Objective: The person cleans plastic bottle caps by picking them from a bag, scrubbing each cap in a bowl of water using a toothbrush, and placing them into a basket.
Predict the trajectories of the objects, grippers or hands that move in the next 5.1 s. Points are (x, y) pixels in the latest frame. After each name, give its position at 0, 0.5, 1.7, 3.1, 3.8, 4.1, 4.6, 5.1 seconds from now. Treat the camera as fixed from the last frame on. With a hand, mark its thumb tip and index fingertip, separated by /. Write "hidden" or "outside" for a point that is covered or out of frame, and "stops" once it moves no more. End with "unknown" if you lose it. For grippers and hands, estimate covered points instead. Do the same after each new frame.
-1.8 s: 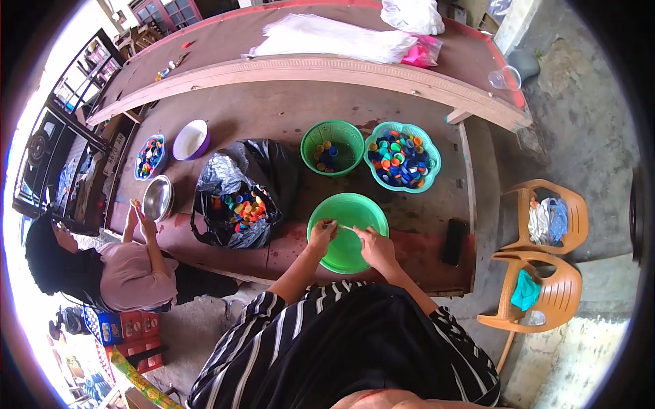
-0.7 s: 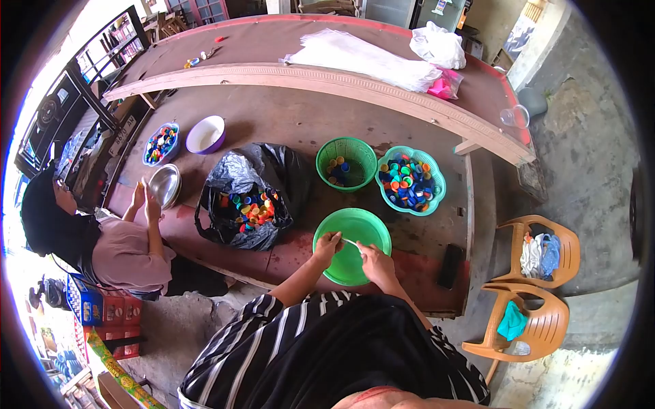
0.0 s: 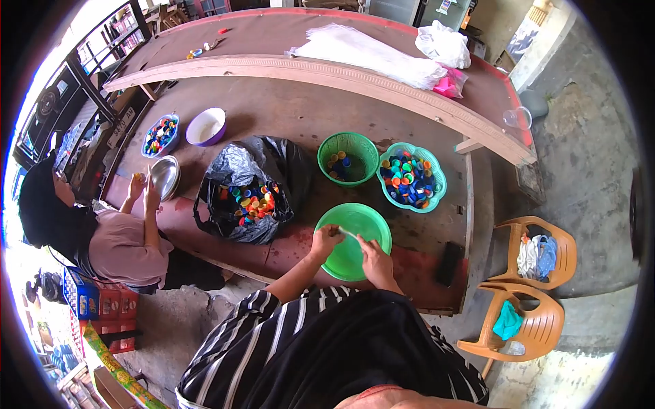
white and green toothbrush: (352, 235) (361, 241) (356, 238) (360, 233) (367, 237) stops
dark green bottle cap: (334, 231) (334, 236) (340, 240) (343, 233) (342, 231) (344, 235) (344, 172) hidden
left hand: (344, 234)/(341, 227) (341, 240)/(335, 232) (344, 238)/(340, 234) (339, 229)/(345, 231) (347, 231)/(344, 227) (348, 240)/(344, 229) (355, 177)/(348, 159) (313, 222)/(311, 213)
right hand: (365, 250)/(360, 235) (371, 251)/(365, 238) (367, 256)/(364, 239) (370, 254)/(370, 236) (378, 253)/(375, 239) stops

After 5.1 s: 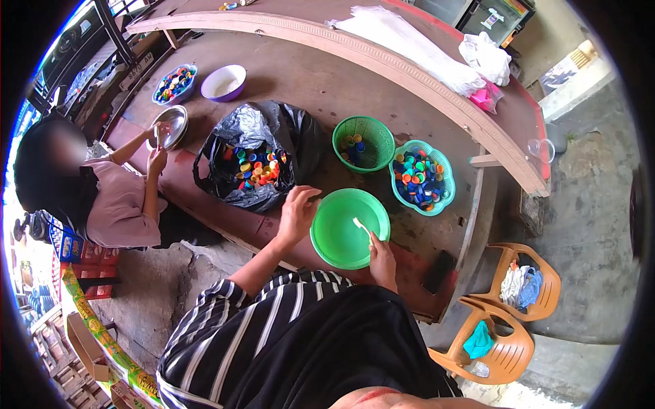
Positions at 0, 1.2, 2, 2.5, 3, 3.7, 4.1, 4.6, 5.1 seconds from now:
white and green toothbrush: (363, 228) (359, 224) (355, 237) (347, 235) (354, 230) (348, 245) (345, 242) (345, 241) (347, 234)
yellow bottle cap: hidden (255, 165) (337, 225) (332, 226) (345, 226) (347, 227) (344, 224) stops
left hand: (318, 201)/(318, 192) (256, 163)/(252, 160) (340, 230)/(339, 221) (337, 233)/(335, 225) (346, 228)/(346, 227) (346, 225)/(347, 226) stops
right hand: (371, 247)/(373, 233) (365, 240)/(365, 226) (363, 252)/(363, 237) (361, 251)/(361, 236) (364, 250)/(363, 233) (469, 342)/(476, 340) (451, 285)/(461, 286) (433, 273)/(448, 280) (433, 266)/(450, 275)

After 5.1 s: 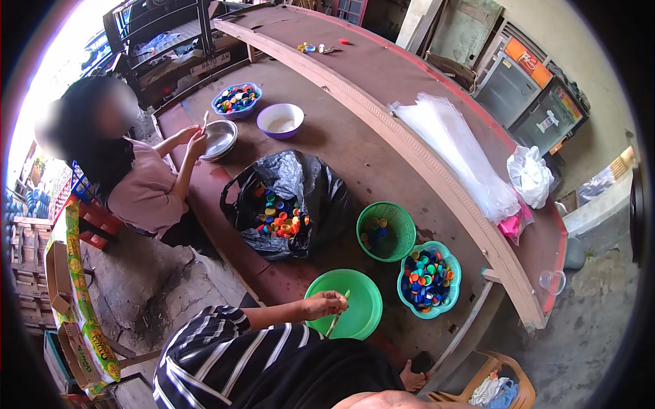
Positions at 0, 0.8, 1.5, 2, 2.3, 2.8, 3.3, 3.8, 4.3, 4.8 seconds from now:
white and green toothbrush: (338, 313) (338, 312) (347, 313) (342, 314) (350, 315) (355, 316) (353, 306) (359, 304) (358, 310) (347, 317)
yellow bottle cap: (343, 301) (341, 299) (334, 295) (333, 295) (333, 295) (334, 293) (334, 296) stops
right hand: (409, 363)/(422, 375) (412, 351)/(430, 363) (351, 323)/(351, 311) (346, 330)/(349, 319) (352, 327)/(356, 316) (357, 325)/(361, 314) (353, 323)/(359, 311) (359, 324)/(364, 311) (360, 330)/(364, 316) (349, 333)/(352, 320)

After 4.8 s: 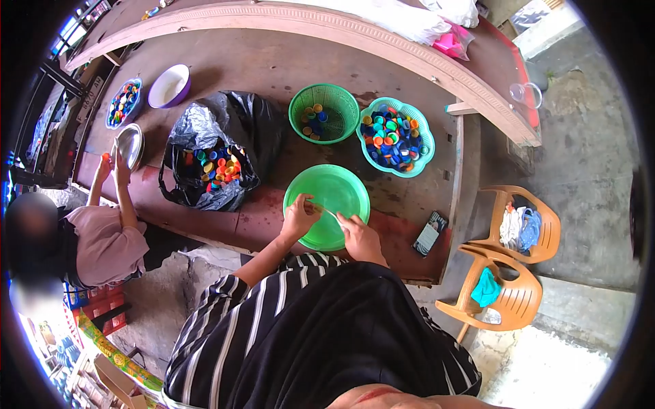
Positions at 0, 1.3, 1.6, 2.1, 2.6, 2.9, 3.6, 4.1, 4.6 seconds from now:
yellow bottle cap: (310, 206) (322, 174) (326, 121) (339, 121) stops
red bottle cap: hidden hidden hidden hidden hidden (218, 178) (276, 188) (317, 211) (315, 210)
left hand: (319, 214)/(312, 198) (326, 186)/(325, 176) (322, 133)/(320, 115) (226, 176)/(222, 169) (228, 178)/(221, 171) (225, 177)/(220, 175) (279, 191)/(277, 183) (313, 207)/(319, 205) (311, 206)/(316, 203)
right hand: (345, 230)/(340, 216) (358, 228)/(356, 216) (358, 232)/(357, 220) (355, 232)/(353, 221) (355, 234)/(353, 223) (352, 233)/(350, 222) (343, 219)/(338, 210) (345, 222)/(345, 218) (346, 216)/(344, 209)

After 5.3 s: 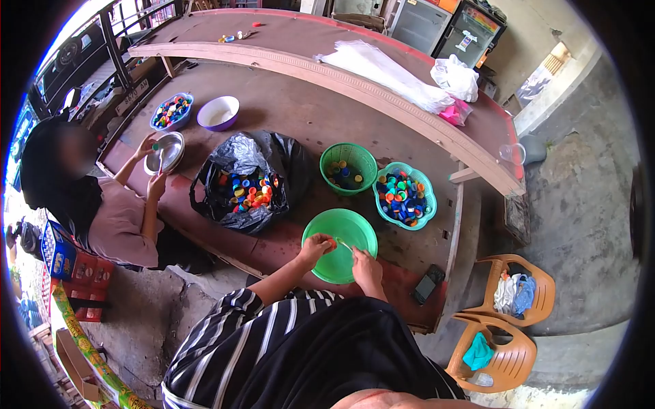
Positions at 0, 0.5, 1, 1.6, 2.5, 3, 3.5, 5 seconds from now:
white and green toothbrush: (346, 246) (343, 241) (346, 243) (343, 243) (346, 239) (351, 239) (349, 240) (360, 253)
red bottle cap: (331, 243) (328, 238) (330, 239) (320, 237) (318, 237) (322, 239) (320, 240) (346, 186)
left hand: (331, 241)/(332, 238) (328, 233)/(332, 234) (335, 235)/(337, 235) (327, 231)/(329, 234) (326, 230)/(328, 233) (337, 237)/(335, 232) (334, 241)/(331, 234) (283, 232)/(282, 225)
right hand: (355, 257)/(354, 246) (352, 259)/(352, 241) (353, 264)/(355, 245) (350, 258)/(351, 244) (353, 259)/(354, 241) (359, 254)/(358, 238) (357, 258)/(356, 242) (367, 266)/(368, 255)

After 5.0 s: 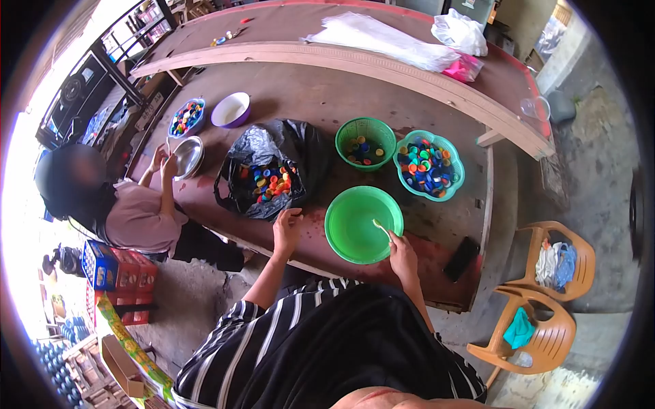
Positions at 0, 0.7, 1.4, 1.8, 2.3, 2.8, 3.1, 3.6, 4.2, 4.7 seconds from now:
white and green toothbrush: (384, 230) (432, 188) (380, 161) (372, 170) (351, 222) (355, 225) (350, 225) (354, 224) (354, 216) (352, 216)
orange-brown bottle cap: hidden hidden hidden hidden hidden hidden hidden (262, 172) (347, 215) (347, 216)
left hand: (301, 217)/(299, 210) (292, 237)/(292, 232) (282, 228)/(284, 223) (266, 202)/(266, 199) (285, 188)/(283, 181) (271, 180)/(270, 176) (265, 176)/(264, 175) (265, 172)/(263, 170) (346, 206)/(347, 211) (348, 209)/(349, 213)
right hand: (392, 244)/(392, 232) (425, 209)/(435, 192) (383, 182)/(388, 163) (375, 192)/(380, 171) (357, 240)/(359, 224) (357, 240)/(360, 226) (351, 238)/(353, 224) (355, 237)/(358, 224) (357, 239)/(360, 216) (356, 239)/(357, 217)

